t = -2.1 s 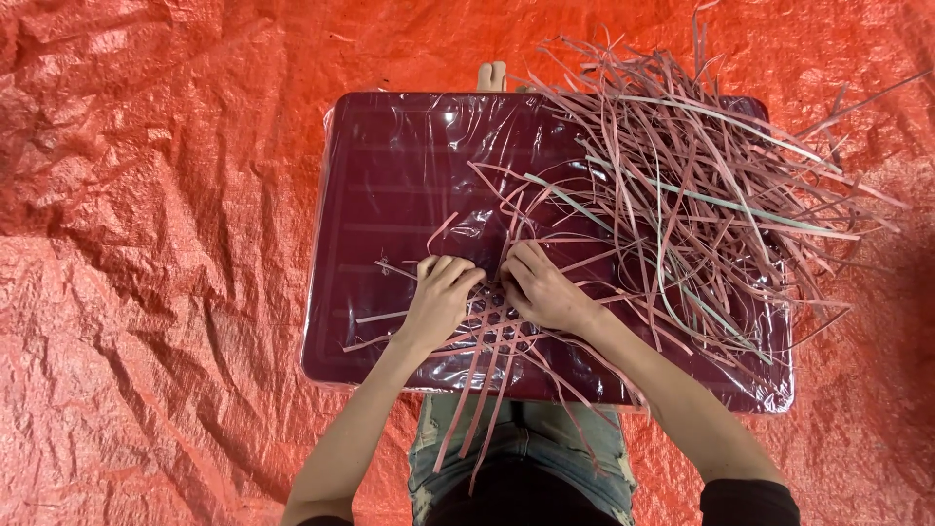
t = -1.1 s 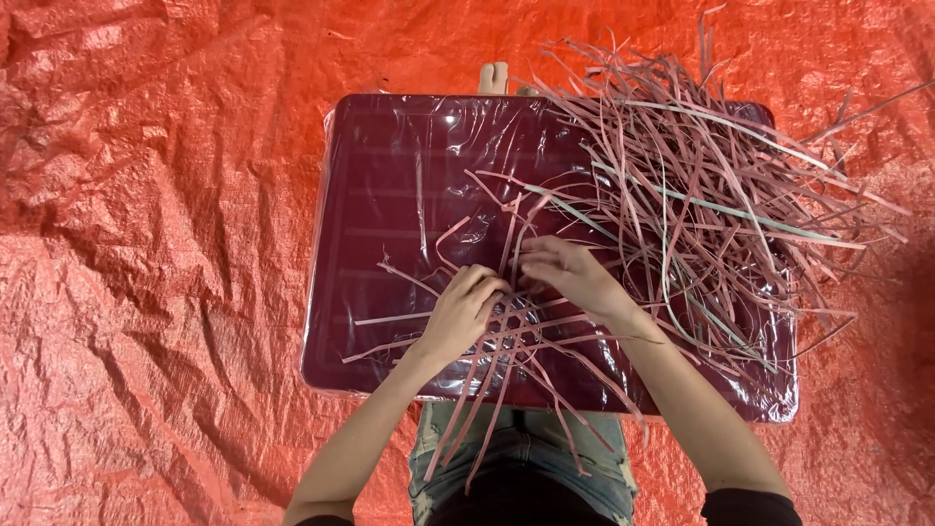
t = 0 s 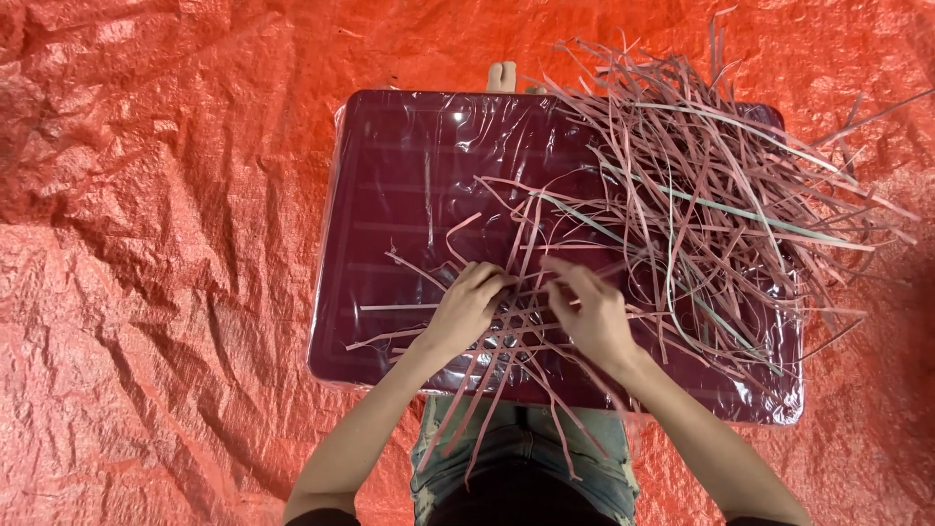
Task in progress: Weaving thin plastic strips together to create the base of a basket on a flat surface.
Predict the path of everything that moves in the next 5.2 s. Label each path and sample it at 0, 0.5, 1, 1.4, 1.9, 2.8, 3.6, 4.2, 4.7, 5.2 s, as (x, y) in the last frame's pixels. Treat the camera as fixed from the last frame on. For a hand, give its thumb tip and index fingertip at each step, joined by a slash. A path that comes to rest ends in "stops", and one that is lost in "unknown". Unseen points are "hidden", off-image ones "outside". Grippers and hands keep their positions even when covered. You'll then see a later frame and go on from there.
pink woven basket base: (511, 321) (495, 325) (494, 331) (498, 335) (496, 334) (495, 337) (497, 332) (498, 337) (509, 336) (510, 329)
left hand: (502, 290)/(512, 286) (493, 338)/(496, 288) (502, 325)/(480, 301) (483, 331)/(472, 301) (481, 326)/(477, 307) (482, 327)/(482, 309) (475, 325)/(484, 308) (498, 358)/(475, 300) (539, 370)/(504, 298) (523, 350)/(509, 295)
right hand: (550, 289)/(543, 268) (524, 279)/(512, 281) (510, 304)/(500, 283) (509, 298)/(512, 299) (514, 294)/(517, 296) (518, 304)/(520, 305) (507, 294)/(519, 302) (512, 298)/(520, 300) (519, 296)/(518, 295) (522, 298)/(521, 296)

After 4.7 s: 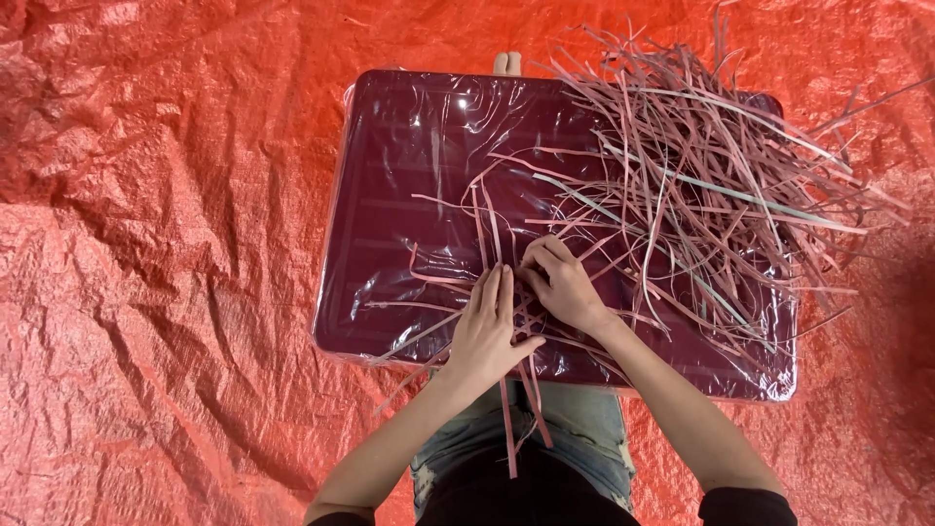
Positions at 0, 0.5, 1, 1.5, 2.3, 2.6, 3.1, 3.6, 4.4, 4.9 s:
pink woven basket base: (514, 307) (516, 298) (517, 288) (518, 281) stops
left hand: (542, 341)/(511, 268) (529, 316)/(516, 264) (500, 279)/(516, 257) (498, 268)/(526, 247) (505, 257)/(510, 238) (507, 244)/(509, 235) (503, 238)/(505, 232) (508, 236)/(506, 231) (505, 237)/(511, 230) (499, 242)/(506, 242)
right hand: (524, 269)/(523, 267) (527, 270)/(526, 268) (547, 250)/(544, 248) (546, 234)/(529, 227) (529, 261)/(515, 250) (541, 249)/(539, 239) (530, 248)/(527, 238) (526, 248)/(525, 232) stops

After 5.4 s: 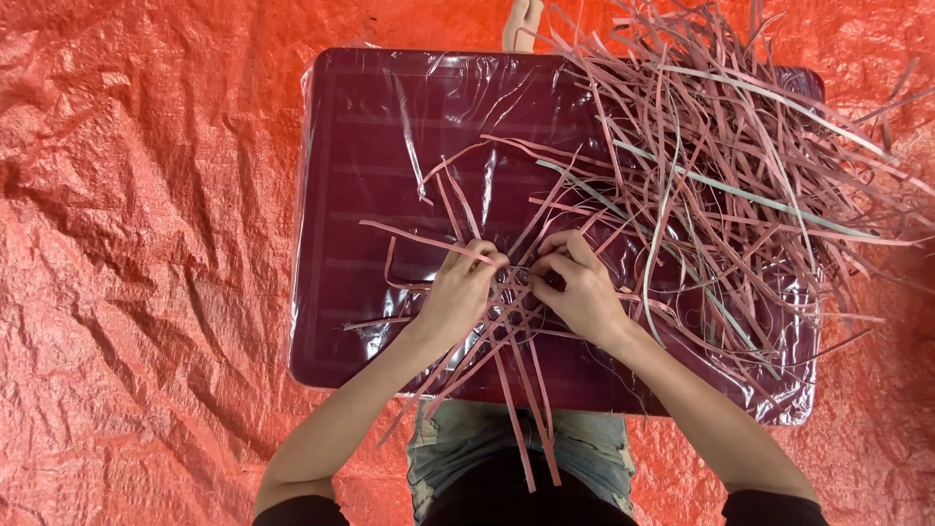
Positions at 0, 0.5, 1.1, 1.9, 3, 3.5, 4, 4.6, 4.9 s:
left hand: (485, 277)/(501, 272) (479, 275)/(493, 282) (491, 279)/(500, 277) (492, 277)/(495, 258) (497, 295)/(494, 266) (480, 300)/(481, 274) (480, 298)/(485, 272) (480, 300)/(485, 263) (486, 301)/(496, 273)
right hand: (530, 279)/(534, 273) (528, 279)/(529, 269) (521, 280)/(530, 279) (524, 272)/(525, 267) (518, 268)/(519, 267) (519, 266)/(514, 268) stops

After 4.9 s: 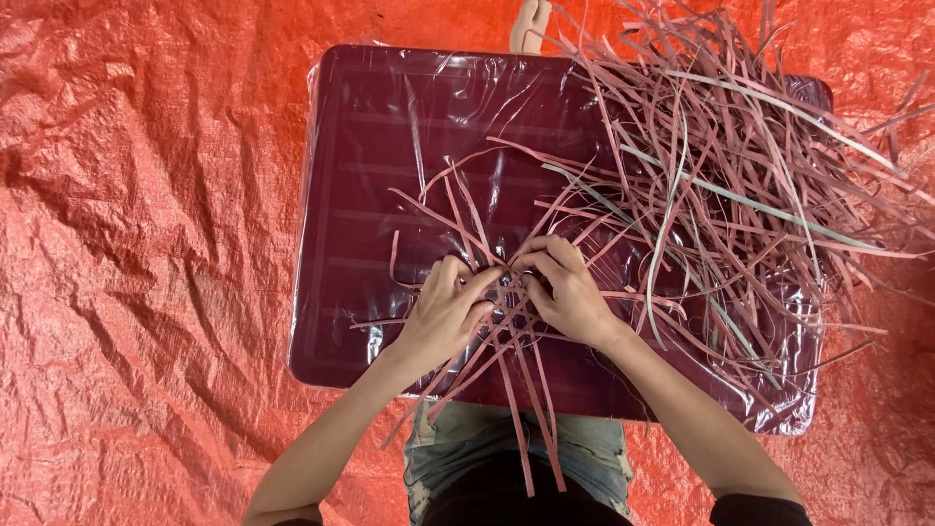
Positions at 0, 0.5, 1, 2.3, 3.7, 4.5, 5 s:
left hand: (489, 304)/(499, 276) (496, 305)/(501, 276) (497, 309)/(499, 278) (497, 311)/(497, 275) (499, 264)/(507, 260) (506, 269)/(511, 254) (503, 279)/(506, 286)

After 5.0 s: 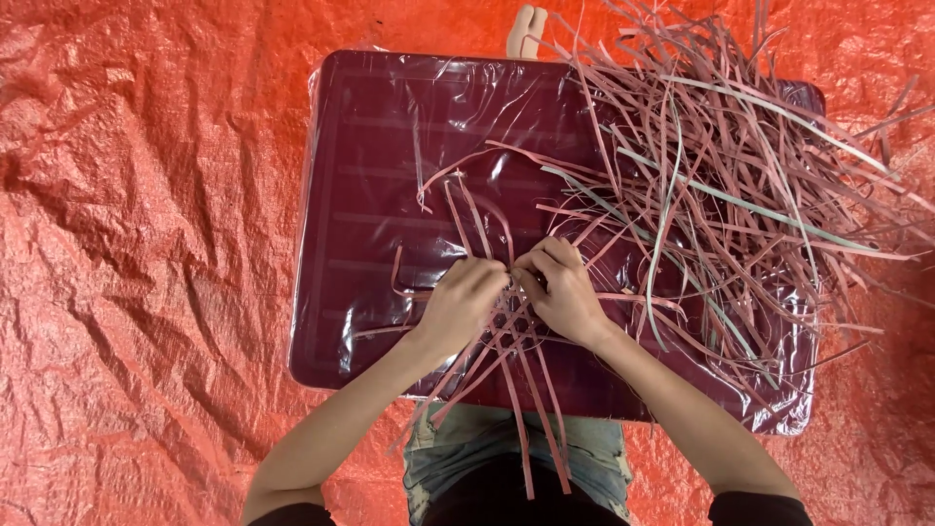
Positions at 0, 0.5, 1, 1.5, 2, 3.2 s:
left hand: (502, 281)/(505, 288) (501, 275)/(506, 275) (501, 270)/(501, 280) (500, 270)/(499, 278) (518, 281)/(522, 287) (491, 299)/(491, 300)
right hand: (516, 270)/(517, 273) (519, 271)/(522, 268) (527, 278)/(523, 275) (544, 282)/(545, 273) (549, 285)/(544, 276) (514, 277)/(519, 266)

